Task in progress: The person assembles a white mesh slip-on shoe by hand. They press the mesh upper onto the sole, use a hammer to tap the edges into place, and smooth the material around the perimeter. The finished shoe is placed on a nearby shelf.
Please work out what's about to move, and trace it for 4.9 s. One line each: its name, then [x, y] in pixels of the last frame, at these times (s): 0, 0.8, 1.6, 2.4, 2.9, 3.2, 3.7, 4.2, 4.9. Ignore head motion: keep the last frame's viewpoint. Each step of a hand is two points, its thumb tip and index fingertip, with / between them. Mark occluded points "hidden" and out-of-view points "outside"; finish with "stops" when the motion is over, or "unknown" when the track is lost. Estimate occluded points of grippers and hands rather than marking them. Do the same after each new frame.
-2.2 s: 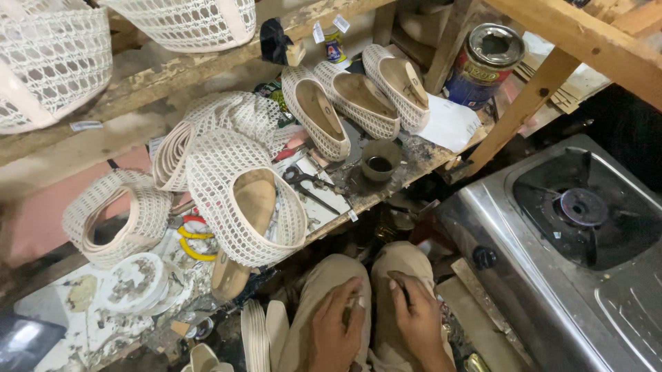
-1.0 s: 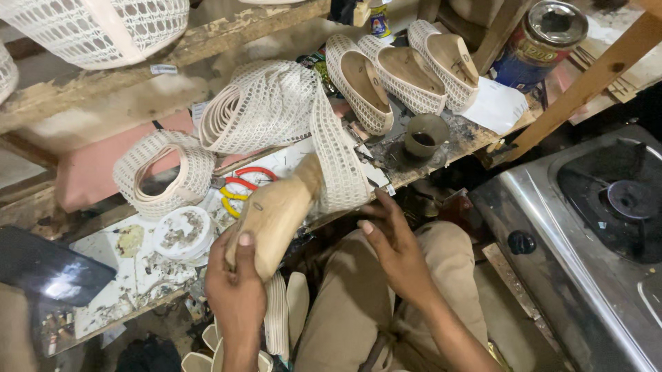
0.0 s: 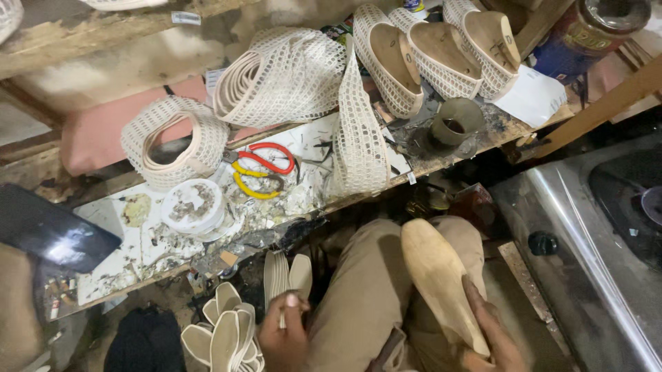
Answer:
wooden shoe last: [443, 284] [480, 307] [428, 282] [448, 284] [402, 266] hidden hidden hidden hidden
white-edged tan insole: [299, 279] hidden [410, 263] [468, 267] [459, 270] [442, 274] [482, 279] [437, 274] [435, 274]
left hand: [291, 295]/[297, 293] [306, 283]/[299, 279] [393, 273]/[395, 243] [425, 279]/[467, 234] [389, 285]/[387, 233] [388, 283]/[384, 236] [395, 261]/[388, 243] [401, 261]/[394, 244] [407, 272]/[399, 255]
right hand: [464, 330]/[471, 283] [498, 365]/[500, 301] [444, 310]/[432, 275] [527, 309]/[558, 287] [431, 286]/[453, 241] [412, 288]/[420, 244] [394, 279]/[366, 249] [358, 169]/[351, 156] [356, 125]/[356, 122]

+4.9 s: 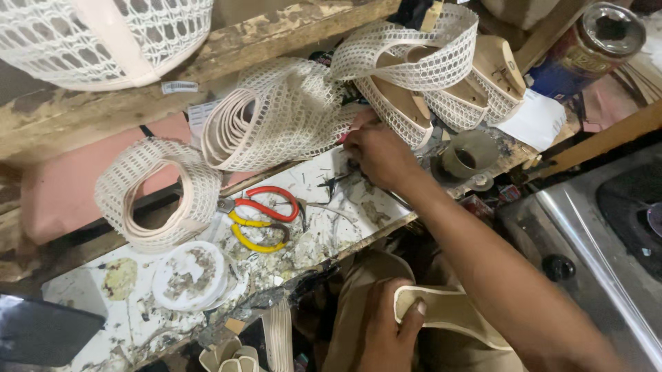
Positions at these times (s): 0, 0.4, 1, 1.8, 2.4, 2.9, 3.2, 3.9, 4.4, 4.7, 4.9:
black-handled hammer: outside outside outside outside outside outside outside outside outside [471, 341] [492, 335]
left hand: [419, 306]/[409, 287] [415, 300]/[406, 284] [407, 303]/[399, 284] [403, 317]/[397, 295] [402, 308]/[397, 287] [395, 299]/[391, 280] [406, 304]/[411, 280] [420, 296]/[412, 277] [417, 291]/[407, 277] stops
right hand: [351, 152]/[351, 148] [338, 156]/[337, 138] [462, 313]/[457, 308] [447, 323]/[445, 307] [441, 328]/[435, 307] [429, 330]/[428, 288] [425, 325]/[428, 278] outside outside outside/[468, 345] [477, 359]/[479, 326]

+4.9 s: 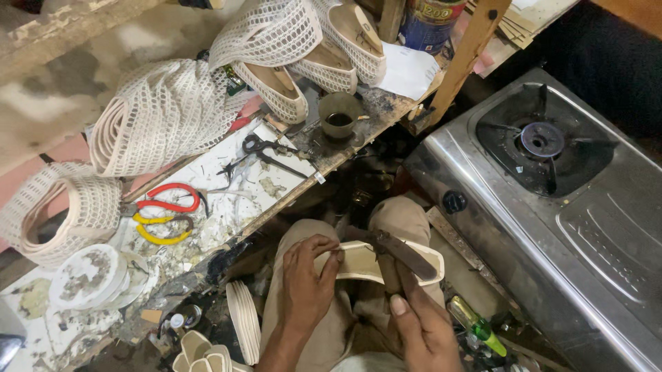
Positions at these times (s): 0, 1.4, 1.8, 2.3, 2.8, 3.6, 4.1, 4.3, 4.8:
wooden shoe last: hidden hidden hidden [348, 240] [334, 259] [317, 282] [320, 285] [321, 284] [377, 231]
white-edged tan insole: [372, 261] [378, 258] [362, 250] [296, 177] hidden hidden hidden hidden [342, 237]
black-handled hammer: [391, 274] [377, 273] [324, 359] [308, 356] hidden hidden hidden hidden hidden
left hand: [336, 257]/[327, 241] [337, 252]/[326, 234] [383, 278]/[394, 232] [309, 208]/[361, 190] [285, 216]/[356, 211] [288, 255]/[325, 243] [304, 263]/[325, 251] [307, 261]/[329, 253] [379, 260]/[391, 208]
right hand: [396, 301]/[398, 272] [372, 293]/[373, 259] outside/[349, 350] [381, 349]/[394, 285] [362, 368]/[376, 283] [301, 206]/[295, 196] [229, 158]/[226, 147] [242, 150]/[247, 141] [448, 213]/[446, 205]

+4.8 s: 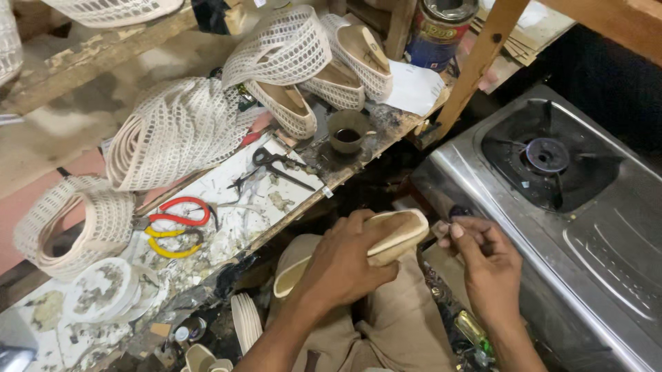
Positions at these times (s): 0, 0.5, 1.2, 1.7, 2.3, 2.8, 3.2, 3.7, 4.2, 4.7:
wooden shoe last: [385, 246] hidden hidden hidden hidden hidden hidden [379, 279] [262, 303] [274, 279]
white-edged tan insole: [350, 251] [337, 275] [341, 275] [339, 274] [341, 274] [340, 274] [343, 272] [339, 260] [263, 233] hidden
black-handled hammer: hidden hidden hidden [331, 369] [457, 290] [439, 288] [431, 286] [437, 276] [307, 232] [246, 193]
left hand: [386, 275]/[398, 223] [392, 295]/[386, 241] [393, 291]/[384, 241] [389, 265]/[386, 257] [390, 268]/[377, 246] [390, 269]/[375, 246] [391, 267]/[379, 242] [375, 292]/[387, 240] [201, 266]/[272, 251] [216, 242]/[276, 228]
right hand: [455, 228]/[453, 220] [405, 270]/[402, 267] [403, 296]/[399, 288] outside/[347, 365] [442, 313]/[445, 285] [425, 310]/[431, 289] [429, 305]/[429, 286] [437, 302]/[442, 276] [324, 258]/[317, 225] [274, 216]/[247, 192]

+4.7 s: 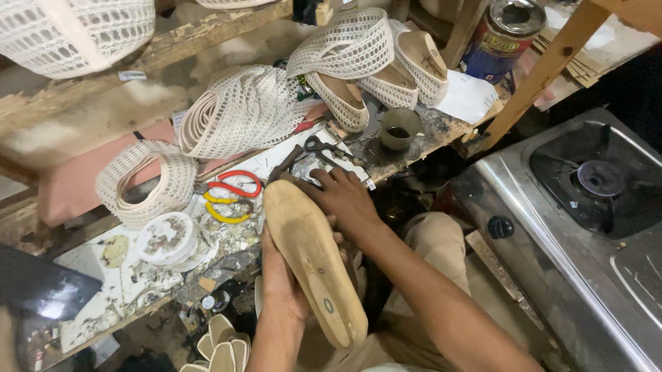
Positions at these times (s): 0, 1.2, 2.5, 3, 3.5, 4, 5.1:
wooden shoe last: [313, 260] outside [402, 280] [384, 281] [381, 277] hidden [407, 306]
white mesh shoe upper: [343, 45] [343, 45] [343, 45] [343, 45] [337, 46] [399, 262] [421, 354]
left hand: [266, 217]/[321, 213] [321, 263]/[345, 257] [348, 278]/[363, 271] [335, 309]/[335, 262] [323, 298]/[310, 256] [345, 203]/[357, 186] [367, 339]/[367, 330]
right hand: [319, 203]/[297, 177] outside [466, 255]/[457, 255] [447, 229]/[452, 215] [351, 78]/[345, 63] [444, 287]/[430, 266] [490, 347]/[472, 338]

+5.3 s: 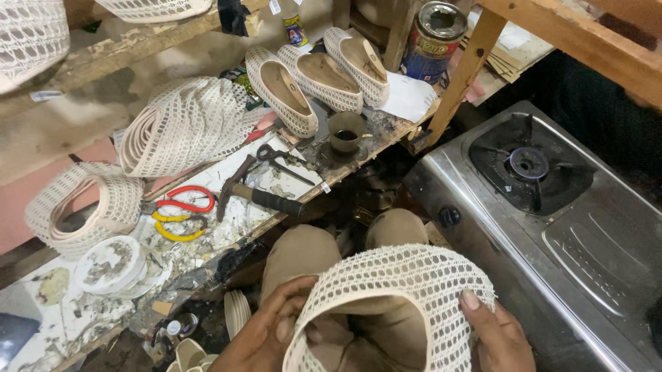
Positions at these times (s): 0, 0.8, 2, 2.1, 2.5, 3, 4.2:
wooden shoe last: [362, 307] [362, 307] [349, 283] [353, 281] [351, 279] [349, 269] [213, 251]
white mesh shoe upper: [393, 300] [368, 288] [369, 276] [368, 274] [368, 274] [379, 271] [269, 244]
left hand: [288, 318]/[311, 284] [295, 312]/[281, 281] [301, 313]/[288, 279] [297, 311]/[284, 276] [290, 308]/[283, 279] [297, 292]/[301, 265] [271, 238]/[250, 216]
right hand: [470, 297]/[452, 289] [428, 274]/[420, 279] [456, 272]/[445, 268] [453, 270]/[444, 266] [446, 264]/[435, 264] [451, 266]/[444, 259] [288, 172]/[290, 147]

